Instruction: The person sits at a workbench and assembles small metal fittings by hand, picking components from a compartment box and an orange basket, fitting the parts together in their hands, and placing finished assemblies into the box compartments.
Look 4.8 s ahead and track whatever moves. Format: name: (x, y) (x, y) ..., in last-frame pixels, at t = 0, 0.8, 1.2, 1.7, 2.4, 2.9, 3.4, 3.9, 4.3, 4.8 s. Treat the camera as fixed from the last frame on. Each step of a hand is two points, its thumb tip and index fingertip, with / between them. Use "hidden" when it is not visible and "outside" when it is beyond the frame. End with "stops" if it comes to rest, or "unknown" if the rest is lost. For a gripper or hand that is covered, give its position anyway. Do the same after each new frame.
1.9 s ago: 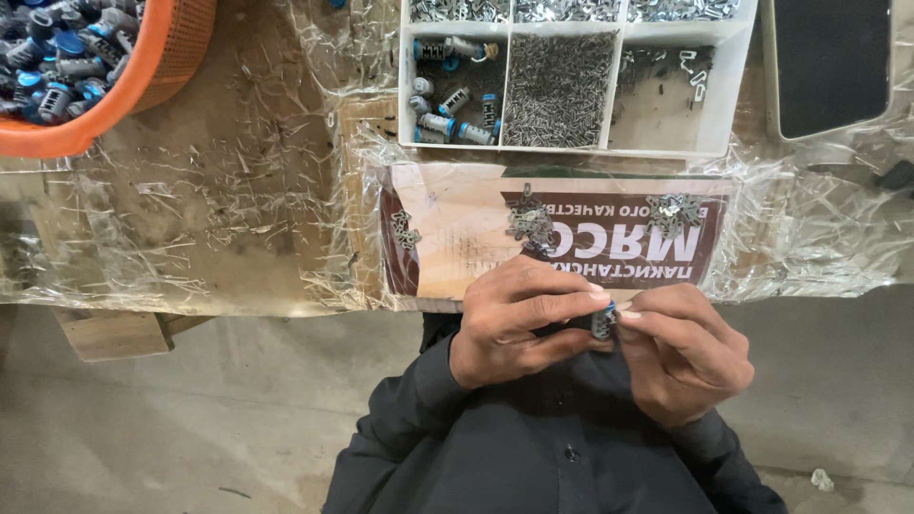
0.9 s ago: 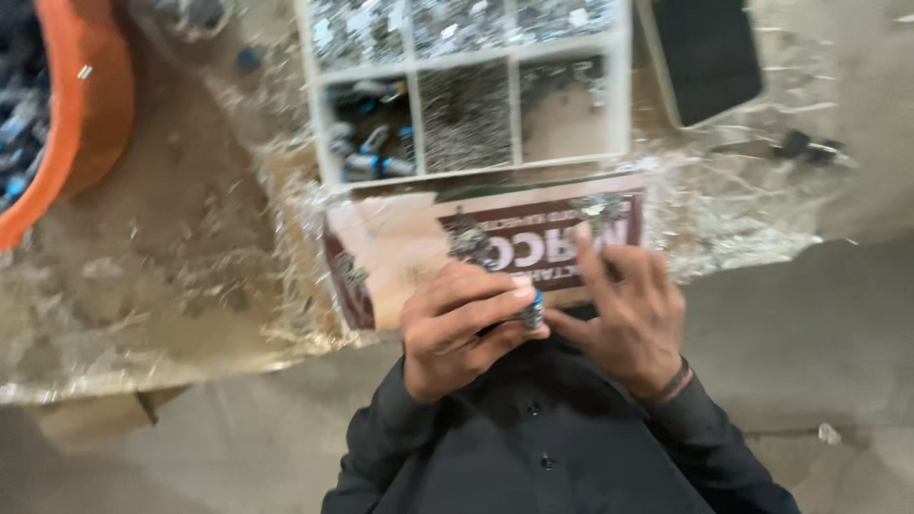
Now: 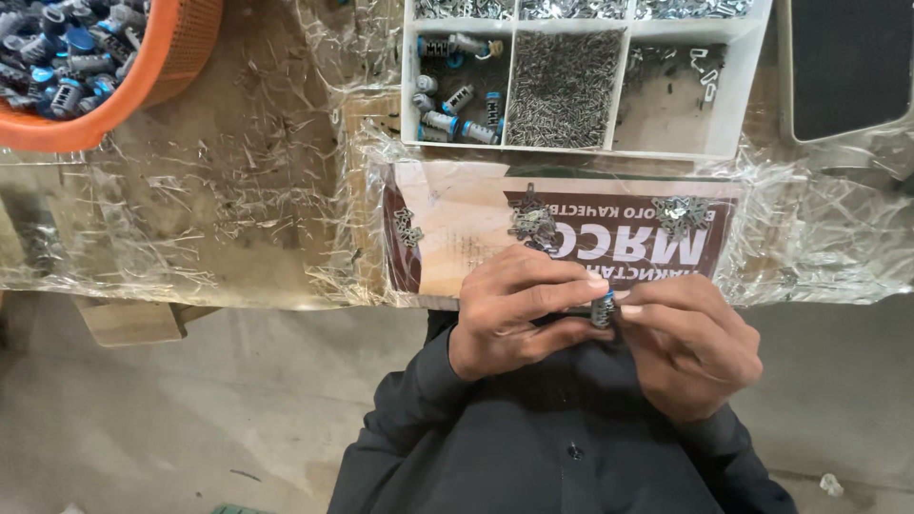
grey lock cylinder with blue cap: (603, 310) (469, 271) (372, 283) (473, 298) (553, 310) (554, 309) (468, 295) (417, 287) (433, 288) (497, 303)
left hand: (596, 331)/(598, 285) (484, 296)/(450, 259) (400, 293)/(348, 275) (490, 316)/(454, 286) (556, 326)/(542, 287) (554, 327)/(543, 288) (479, 312)/(451, 278) (439, 304)/(396, 275) (454, 303)/(411, 277) (508, 321)/(477, 285)
right hand: (614, 306)/(638, 301) (539, 295)/(536, 271) (448, 295)/(442, 229) (549, 318)/(552, 309) (584, 320)/(596, 305) (577, 309)/(582, 303) (508, 294)/(510, 268) (496, 298)/(493, 245) (483, 294)/(465, 245) (563, 294)/(564, 288)

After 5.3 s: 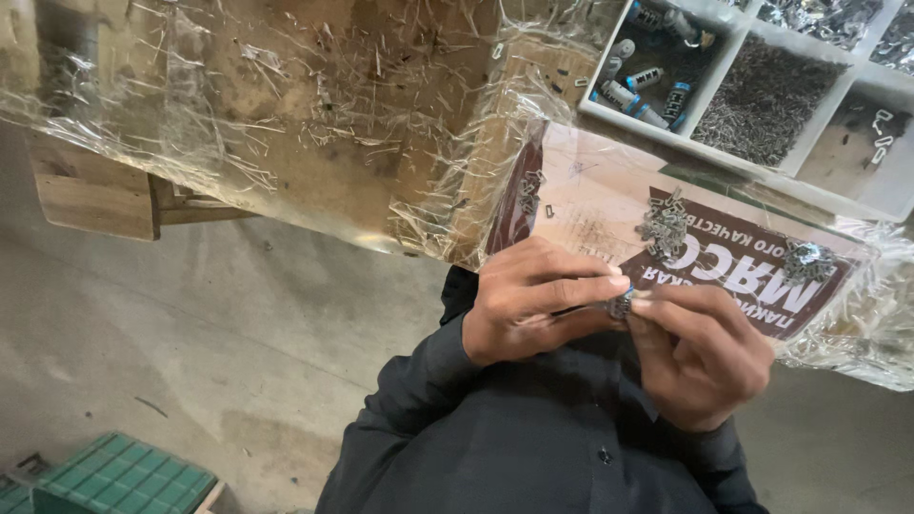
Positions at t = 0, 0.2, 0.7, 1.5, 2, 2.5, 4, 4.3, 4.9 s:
grey lock cylinder with blue cap: (621, 303) (623, 298) (489, 252) (612, 299) (625, 296) (667, 301) (659, 303) (662, 307) (655, 273)
black-headed key with ring: hidden hidden hidden hidden hidden outside (734, 313) (733, 318) (800, 315)
left hand: (615, 324)/(618, 284) (614, 321)/(620, 285) (502, 270)/(475, 233) (609, 321)/(604, 274) (618, 315)/(623, 274) (644, 303)/(673, 285) (645, 308)/(667, 294) (652, 320)/(663, 299) (643, 291)/(657, 271)
right hand: (628, 310)/(649, 302) (629, 317)/(640, 279) (534, 279)/(556, 218) (625, 304)/(639, 296) (664, 301)/(699, 254) (875, 306)/(876, 319) (705, 309)/(739, 299) (707, 314)/(741, 302) (789, 315)/(805, 302)

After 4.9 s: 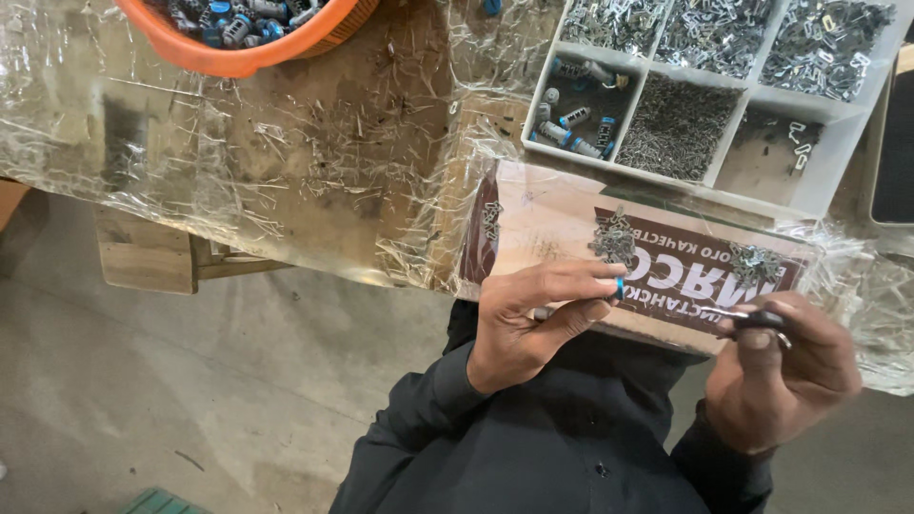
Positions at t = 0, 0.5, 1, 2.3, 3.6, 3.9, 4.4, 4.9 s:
grey lock cylinder with blue cap: (608, 288) (603, 308) (612, 300) hidden hidden hidden hidden hidden
black-headed key with ring: (757, 320) (676, 317) (647, 300) hidden hidden hidden hidden hidden
left hand: (602, 306)/(607, 286) (599, 310)/(597, 292) (607, 308)/(603, 289) (520, 252)/(513, 225) (513, 249)/(508, 222) (541, 170)/(554, 148) (561, 112)/(562, 107) (677, 230)/(708, 213)
right hand: (757, 323)/(771, 309) (676, 321)/(696, 304) (639, 310)/(655, 285) outside outside outside (668, 269)/(681, 255) (681, 217)/(676, 189)

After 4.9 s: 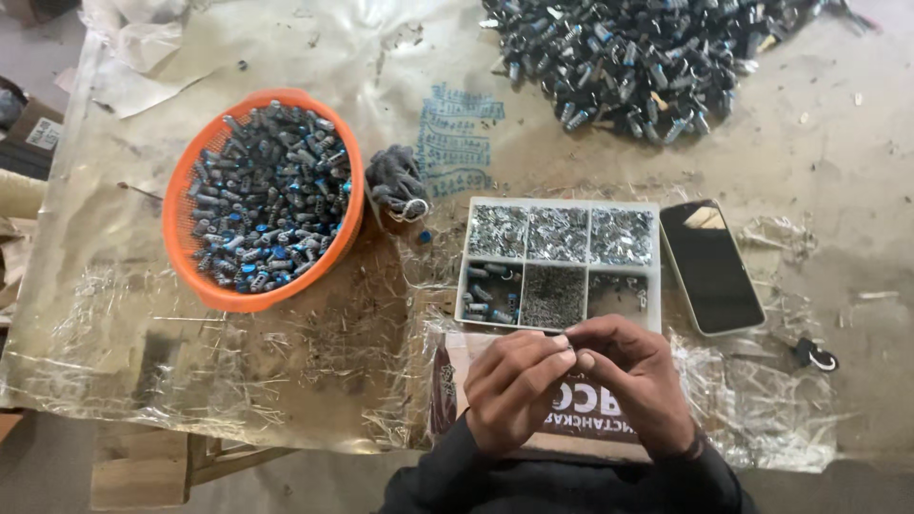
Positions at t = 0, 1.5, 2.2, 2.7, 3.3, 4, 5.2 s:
grey lock cylinder with blue cap: (563, 344) (562, 293) (556, 297) (558, 301) (552, 299) stops
left hand: (562, 369)/(568, 357) (557, 316)/(549, 279) (563, 316)/(547, 280) (556, 316)/(549, 287) (555, 318)/(541, 285) stops
right hand: (578, 355)/(571, 335) (581, 278)/(592, 280) (584, 291)/(582, 287) (579, 310)/(585, 275) (573, 289)/(577, 271) (563, 295)/(564, 279) (570, 283)/(572, 270)

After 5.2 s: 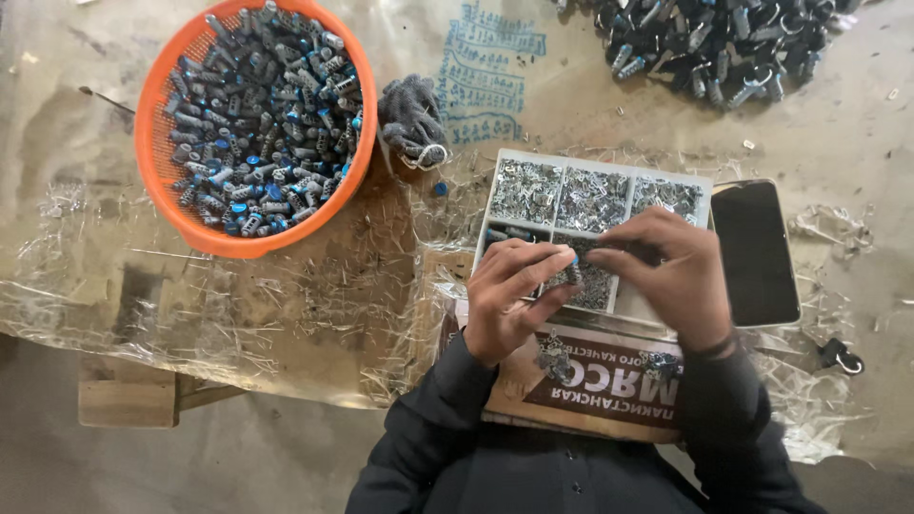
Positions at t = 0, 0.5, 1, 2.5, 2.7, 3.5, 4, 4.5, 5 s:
grey lock cylinder with blue cap: (574, 270) (569, 265) (569, 266) (591, 273) (572, 250) (575, 253) (566, 265) (566, 274) (543, 274)
left hand: (572, 288)/(565, 255) (571, 284)/(561, 250) (570, 283)/(566, 252) (577, 287)/(581, 258) (572, 274)/(564, 238) (574, 267)/(568, 230) (567, 276)/(561, 246) (555, 282)/(564, 258) (549, 289)/(540, 255)
right hand: (598, 255)/(602, 241) (592, 260)/(595, 255) (584, 276)/(581, 263) (605, 271)/(606, 264) (587, 253)/(598, 248) (599, 246)/(606, 236) (589, 269)/(587, 263) (572, 279)/(578, 269) (573, 268)/(585, 250)

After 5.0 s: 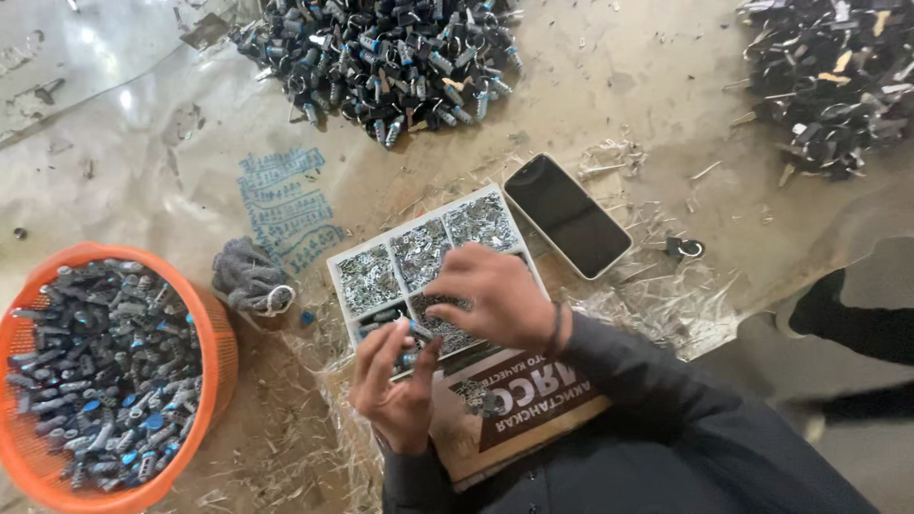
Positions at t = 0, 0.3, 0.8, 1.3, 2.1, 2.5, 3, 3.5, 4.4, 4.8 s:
grey lock cylinder with blue cap: (418, 333) (426, 312) (421, 313) (429, 317) (430, 318) (425, 317) (427, 320) (431, 320) (422, 319) (420, 319)
left hand: (434, 340)/(403, 321) (433, 330)/(408, 307) (433, 324)/(406, 303) (439, 327)/(415, 305) (440, 325)/(416, 306) (436, 326)/(413, 308) (437, 327)/(411, 316) (433, 330)/(418, 311) (431, 330)/(403, 317) (436, 326)/(403, 315)
right hand: (436, 314)/(434, 294) (443, 294)/(445, 286) (443, 312)/(439, 303) (449, 315)/(444, 303) (447, 300)/(440, 285) (439, 308)/(433, 296) (444, 313)/(437, 302) (447, 317)/(429, 259) (444, 301)/(437, 289) (445, 306)/(442, 296)

